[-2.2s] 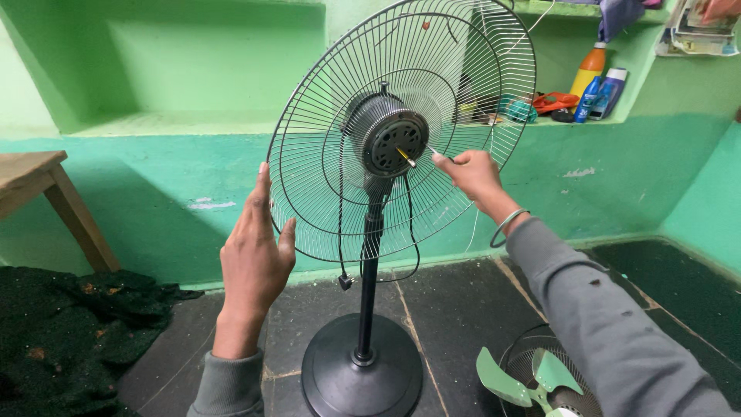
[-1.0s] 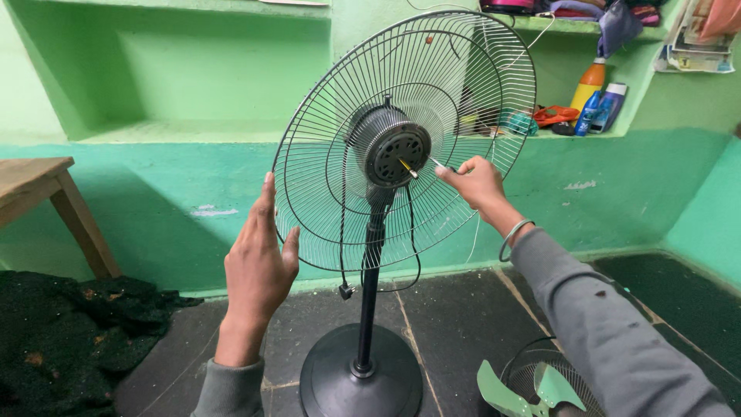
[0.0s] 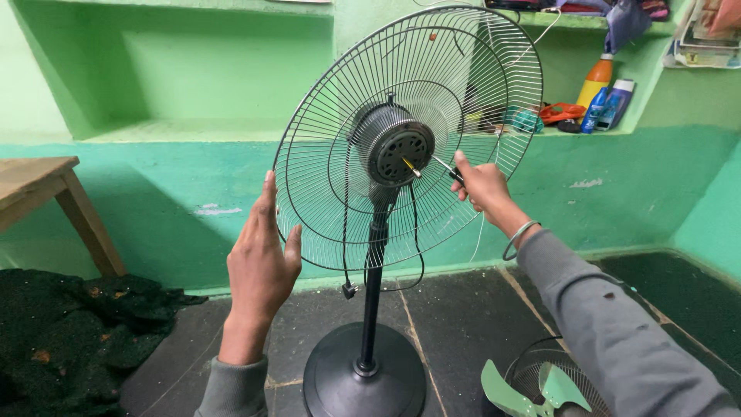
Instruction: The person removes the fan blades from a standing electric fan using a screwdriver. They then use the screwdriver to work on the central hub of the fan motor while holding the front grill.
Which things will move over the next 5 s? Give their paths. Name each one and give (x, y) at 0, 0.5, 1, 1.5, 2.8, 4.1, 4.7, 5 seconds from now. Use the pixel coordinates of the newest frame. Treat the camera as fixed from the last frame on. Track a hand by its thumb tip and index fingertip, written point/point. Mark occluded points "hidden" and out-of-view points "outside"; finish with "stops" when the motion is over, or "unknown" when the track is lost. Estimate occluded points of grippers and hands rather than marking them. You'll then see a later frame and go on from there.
black-handled screwdriver: (454, 174) (453, 176) (453, 167) (451, 171) (453, 176) (462, 165) (449, 150) (455, 155)
right hand: (453, 159)/(458, 189) (449, 162)/(455, 189) (441, 167)/(460, 186) (443, 165)/(455, 189) (451, 159)/(454, 188) (444, 161)/(446, 175) (432, 152)/(431, 159) (433, 150)/(433, 161)

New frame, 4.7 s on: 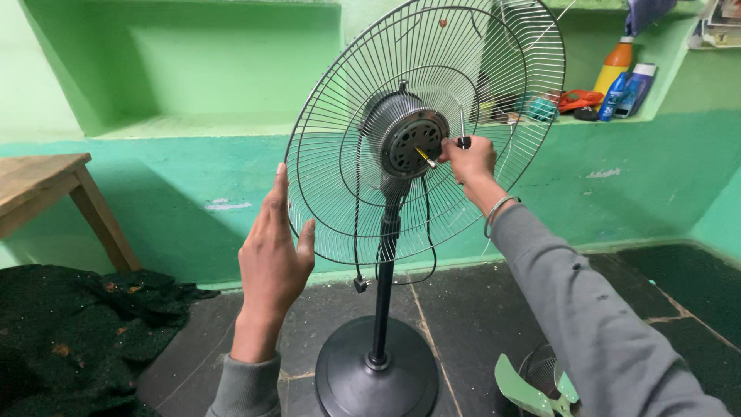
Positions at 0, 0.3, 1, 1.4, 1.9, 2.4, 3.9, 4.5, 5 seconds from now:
black-handled screwdriver: (463, 141) (469, 147) (473, 147) (473, 149) (473, 151) (471, 152) (467, 152) (456, 280) outside
left hand: (312, 224)/(277, 166) (312, 223)/(275, 167) (312, 223)/(272, 166) (311, 222)/(271, 168) (310, 221)/(270, 167) (309, 223)/(268, 169) (312, 222)/(270, 167) (302, 203)/(274, 176) (324, 231)/(323, 220)
right hand: (445, 144)/(444, 151) (446, 142)/(446, 153) (449, 142)/(450, 149) (452, 142)/(449, 153) (448, 147)/(448, 155) (445, 146)/(448, 152) (449, 139)/(449, 149) (440, 275)/(436, 282) outside

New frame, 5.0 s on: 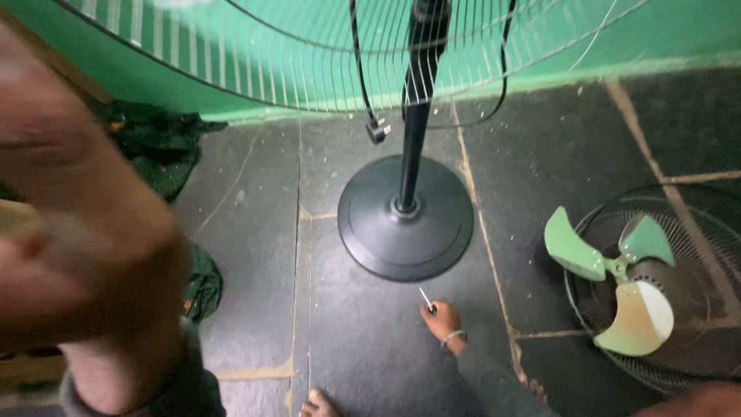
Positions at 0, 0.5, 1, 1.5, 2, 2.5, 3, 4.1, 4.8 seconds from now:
black-handled screwdriver: (431, 307) (426, 283) (430, 96) (442, 32) (437, 25) (432, 27) (443, 34) (436, 32) (429, 20)
left hand: (174, 82)/(153, 53) (167, 99)/(174, 108) (111, 61)/(106, 83) (129, 50)/outside (150, 50)/outside (128, 54)/outside (104, 54)/outside (151, 85)/outside (159, 91)/outside
right hand: (420, 304)/(427, 309) (411, 278)/(420, 284) (421, 108)/(417, 76) (419, 35)/outside (435, 33)/outside (442, 19)/outside (451, 6)/(414, 17) (439, 2)/(404, 15) (420, 8)/(402, 20)

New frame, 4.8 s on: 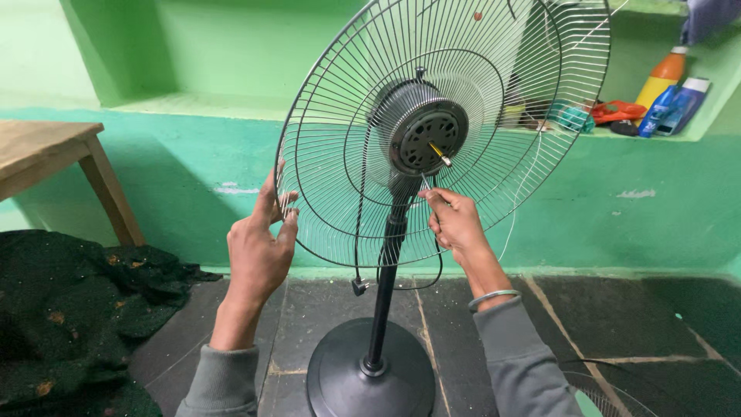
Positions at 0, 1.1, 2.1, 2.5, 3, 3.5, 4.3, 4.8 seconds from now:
right hand: (430, 193)/(418, 197) (433, 196)/(447, 204) (435, 194)/(451, 216) (443, 187)/(457, 212) (436, 196)/(453, 214) (439, 193)/(452, 217) (433, 198)/(457, 211) (437, 197)/(456, 220)

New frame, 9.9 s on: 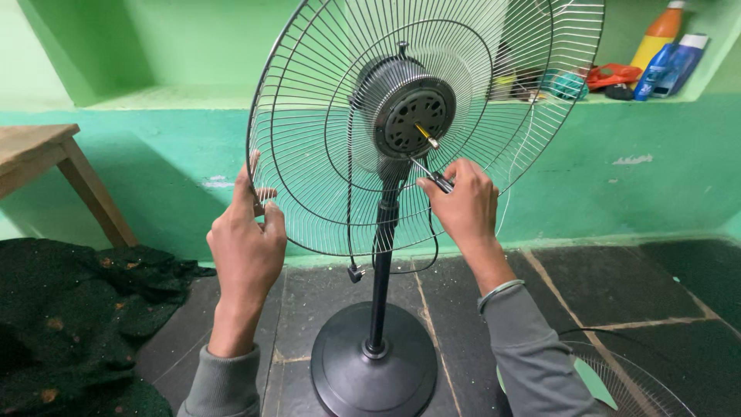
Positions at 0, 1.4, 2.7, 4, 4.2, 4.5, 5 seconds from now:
right hand: (420, 180)/(449, 184) (429, 174)/(449, 191) (428, 175)/(451, 190) (431, 177)/(452, 189) (433, 173)/(448, 192) (429, 178)/(453, 185) (436, 170)/(450, 194)

